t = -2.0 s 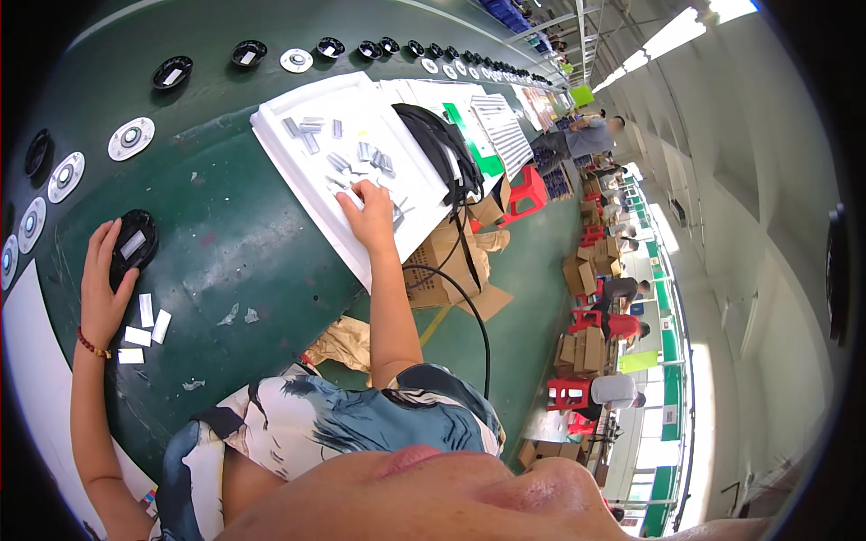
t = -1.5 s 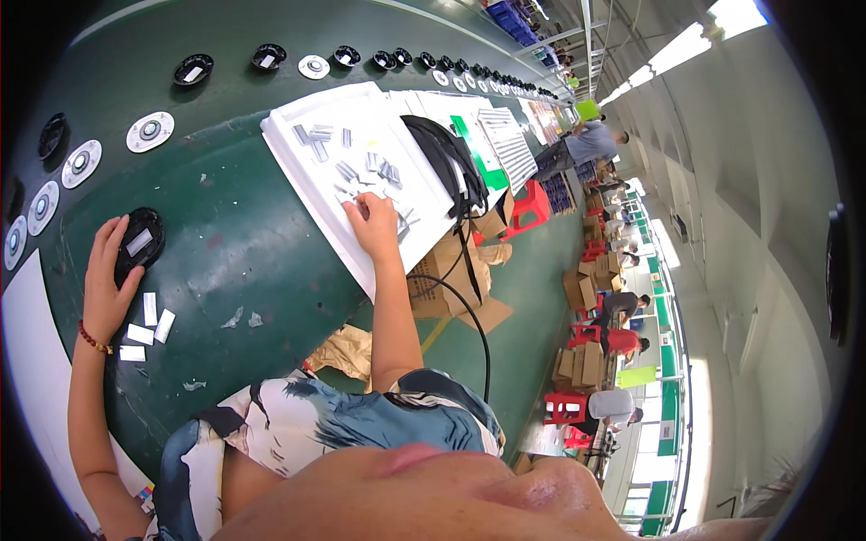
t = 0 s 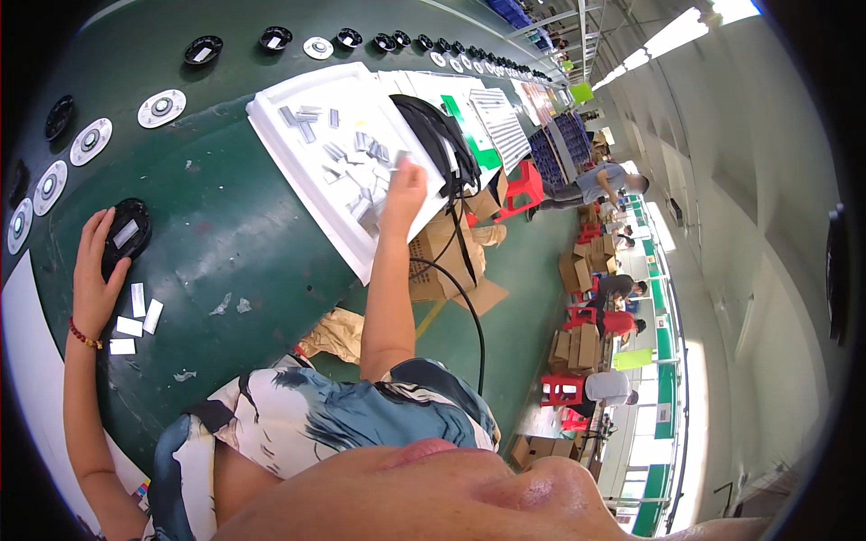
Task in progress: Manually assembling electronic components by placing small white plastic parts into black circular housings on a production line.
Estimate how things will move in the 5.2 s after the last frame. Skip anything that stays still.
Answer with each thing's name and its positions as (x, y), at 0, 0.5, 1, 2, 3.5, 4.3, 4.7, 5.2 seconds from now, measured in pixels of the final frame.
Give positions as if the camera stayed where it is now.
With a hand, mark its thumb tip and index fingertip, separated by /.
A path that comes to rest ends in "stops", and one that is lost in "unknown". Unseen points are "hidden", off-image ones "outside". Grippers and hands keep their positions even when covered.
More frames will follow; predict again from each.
black round housing: (127, 231) (127, 233) (128, 233) (130, 229) (162, 151) (167, 58) (228, 46) (228, 46)
bunch of small silvery plates: (403, 161) (489, 198) (492, 211) (454, 202) (455, 212) (366, 182) (422, 199) (418, 193)
left hand: (113, 263)/(110, 210) (110, 263)/(106, 211) (119, 261)/(113, 208) (114, 262)/(106, 208) (133, 188)/(125, 137) (168, 78)/(166, 41) (168, 69)/(162, 35) (125, 92)/(124, 68)
right hand: (396, 161)/(393, 170) (505, 190)/(489, 196) (507, 201)/(491, 207) (468, 191)/(453, 194) (461, 203)/(453, 197) (363, 188)/(367, 197) (439, 191)/(431, 193) (416, 195)/(406, 193)

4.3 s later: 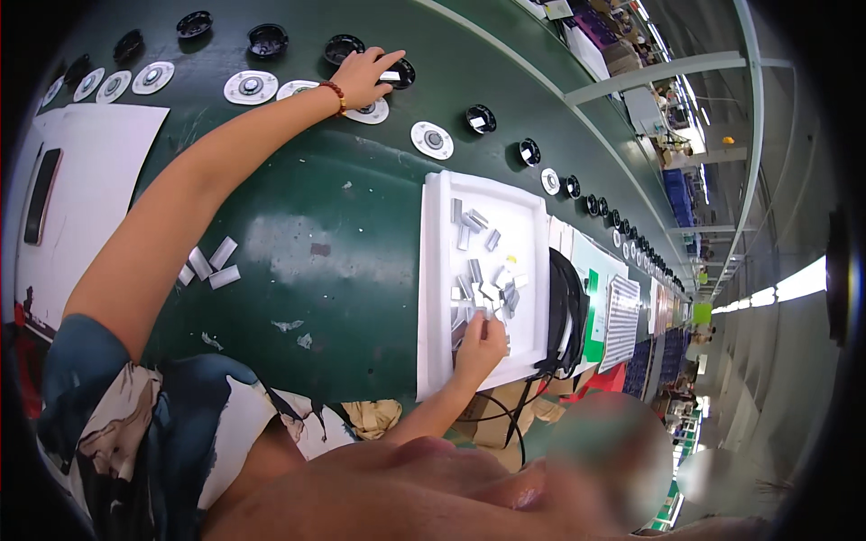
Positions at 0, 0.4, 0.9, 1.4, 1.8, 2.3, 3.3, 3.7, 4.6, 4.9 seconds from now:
black round housing: (396, 73) (452, 111) stops
black round housing: (344, 50) (344, 50) (344, 50) (344, 50) (344, 50) (344, 50) (288, 158) (265, 196) (270, 216) (267, 215)
bunch of small silvery plates: (487, 311) (520, 355) (523, 354) (298, 315) (355, 278) (347, 237) (343, 239) (346, 236) hidden hidden
small silvery-white plate: hidden hidden hidden hidden hidden hidden hidden hidden (298, 221) (270, 219)
left hand: (385, 88)/(402, 54) (389, 79)/(401, 44) (343, 67)/(355, 45) unknown
right hand: (481, 314)/(478, 324) (538, 357)/(530, 355) (521, 356)/(514, 348) (287, 324)/(295, 314) (345, 287)/(352, 284) (338, 237)/(346, 234) (342, 254)/(357, 244) (339, 247)/(352, 241) (327, 237)/(336, 224) (306, 227)/(309, 214)

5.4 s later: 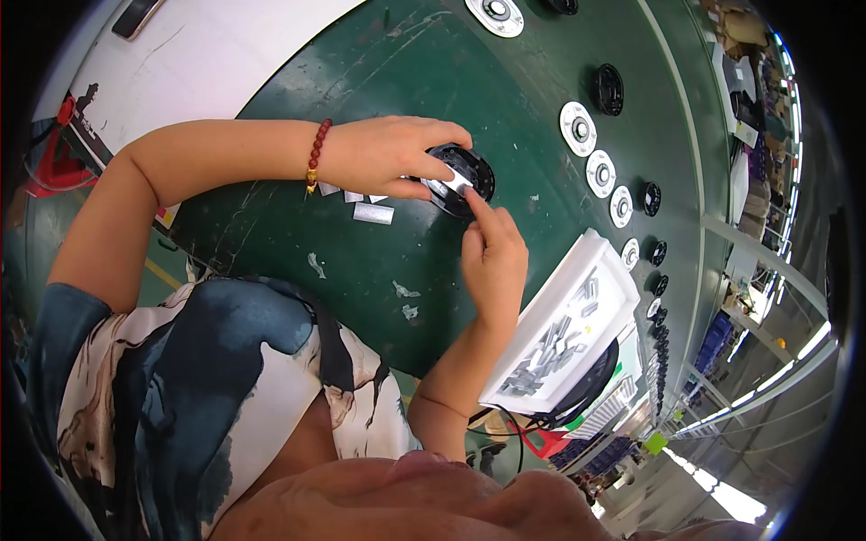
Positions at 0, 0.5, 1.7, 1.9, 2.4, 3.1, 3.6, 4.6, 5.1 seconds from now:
black round housing: (459, 180) (464, 189) (654, 214) (658, 227) stops
black round housing: (609, 89) (609, 89) (609, 89) (650, 161) (616, 183) (467, 195) (462, 212) (468, 216) (524, 235)
bunch of small silvery plates: hidden hidden (490, 257) (502, 272) (517, 282) hidden hidden hidden hidden
small silvery-white plate: (456, 181) (460, 186) (652, 213) (654, 228) stops
small silvery-white plate: hidden hidden hidden hidden hidden (528, 291) (468, 217) (465, 208) (519, 231)
left hand: (417, 196)/(444, 178) (420, 194)/(425, 181) (612, 175)/(641, 160) (606, 121)/(625, 122) (543, 105)/(557, 108) (422, 154)/(452, 134) (427, 187)/(436, 168) (426, 187)/(439, 180) (432, 182)/(493, 164)
right hand: (474, 226)/(470, 193) (468, 234)/(468, 198) (478, 257)/(493, 249) (496, 272)/(512, 266) (511, 275)/(520, 274) (517, 280)/(525, 283) (472, 207)/(490, 197) (485, 229)/(472, 202) (476, 278)/(500, 276)

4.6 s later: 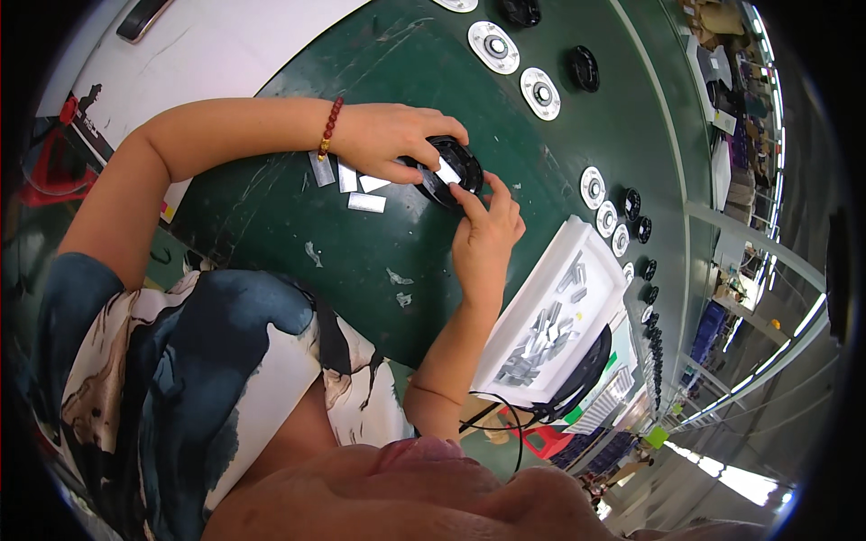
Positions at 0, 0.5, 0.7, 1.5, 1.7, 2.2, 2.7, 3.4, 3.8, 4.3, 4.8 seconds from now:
black round housing: (449, 172) (481, 176) (530, 167) (620, 177) stops
black round housing: (583, 68) (583, 68) (583, 68) (591, 117) (592, 127) (452, 141) (450, 183) (448, 182) (450, 183) (450, 184) (570, 155)
small silvery-white plate: (447, 172) (495, 180) (537, 167) (616, 178) stops
small silvery-white plate: hidden (480, 259) (474, 259) (477, 259) (483, 261) (489, 261) (475, 217) (446, 180) (446, 182) (447, 183) (566, 150)
left hand: (412, 176)/(424, 170) (417, 172)/(473, 151) (468, 160)/(525, 139) (590, 100)/(587, 99) (571, 127)/(574, 122) (416, 128)/(433, 120) (415, 180)/(420, 162) (413, 183)/(415, 166) (414, 183)/(419, 177) (411, 182)/(456, 166) (530, 146)/(577, 134)
right hand: (470, 215)/(456, 190) (464, 266)/(488, 263) (463, 265)/(482, 266) (463, 267)/(478, 266) (469, 270)/(483, 268) (484, 271)/(493, 272) (472, 233)/(489, 228) (475, 211)/(467, 187) (467, 223)/(456, 195) (378, 234)/(382, 202) (360, 214)/(370, 195)

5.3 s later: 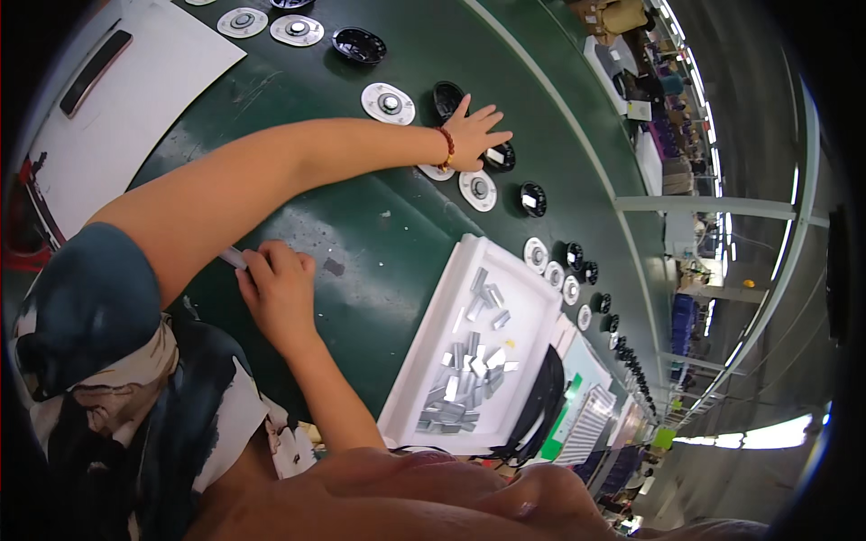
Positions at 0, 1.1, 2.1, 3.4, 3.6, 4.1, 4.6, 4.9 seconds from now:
black round housing: (448, 100) (294, 187) (301, 192) (467, 128) (498, 142) (482, 144) stops
black round housing: (359, 46) (359, 46) (359, 46) (359, 46) (359, 46) (359, 46) (405, 120) (323, 189)
small silvery-white plate: (234, 257) (303, 242) (300, 195) (463, 133) (496, 144) (478, 146) stops
small silvery-white plate: (251, 232) (251, 232) (251, 232) (251, 232) (251, 232) (243, 230) (256, 236) (262, 251)
left hand: (470, 156)/(499, 134) (272, 210)/(284, 182) (283, 214)/(287, 203) (263, 169)/(283, 150) (268, 162)/(289, 146) (365, 108)/(384, 97) (387, 118)/(393, 114) (294, 179)/(299, 175)
right hand: (240, 273)/(245, 255) (316, 268)/(327, 254) (349, 228)/(331, 206) (454, 152)/(468, 147) (474, 150)/(491, 146) (258, 249)/(250, 223) (259, 250)/(264, 233) (268, 267)/(277, 246)

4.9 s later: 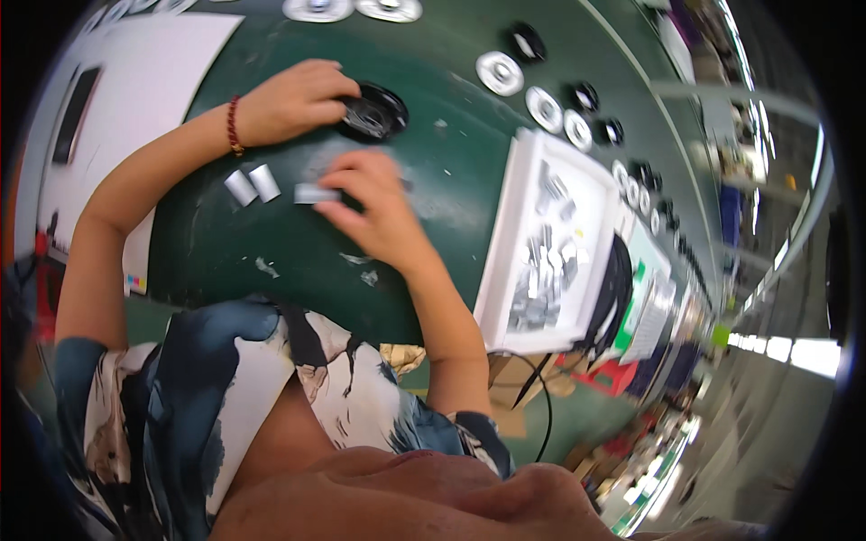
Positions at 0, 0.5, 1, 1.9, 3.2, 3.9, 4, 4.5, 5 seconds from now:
black round housing: (372, 112) (286, 133) (300, 128) (329, 126) (490, 31) stops
black round housing: outside outside outside outside outside outside outside (343, 87) (264, 163)
small silvery-white plate: (315, 193) (351, 137) (334, 131) (328, 130) (489, 34) stops
small silvery-white plate: (264, 183) (264, 183) (264, 183) (264, 183) (278, 188) (278, 159) (271, 162) (292, 165) (343, 143)
left hand: (324, 113)/(329, 108) (329, 154)/(329, 138) (335, 152)/(338, 134) (336, 153)/(335, 141) (294, 131)/(303, 119) (418, 6)/(427, 0) (419, 10)/(430, 5) (343, 93)/(346, 88) (277, 156)/(287, 146)
right hand: (323, 208)/(327, 184) (375, 152)/(383, 134) (372, 139)/(374, 122) (368, 176)/(373, 136) (289, 210)/(302, 179) (287, 181)/(296, 164) (286, 182)/(294, 165) (316, 182)/(323, 161) (364, 161)/(372, 146)

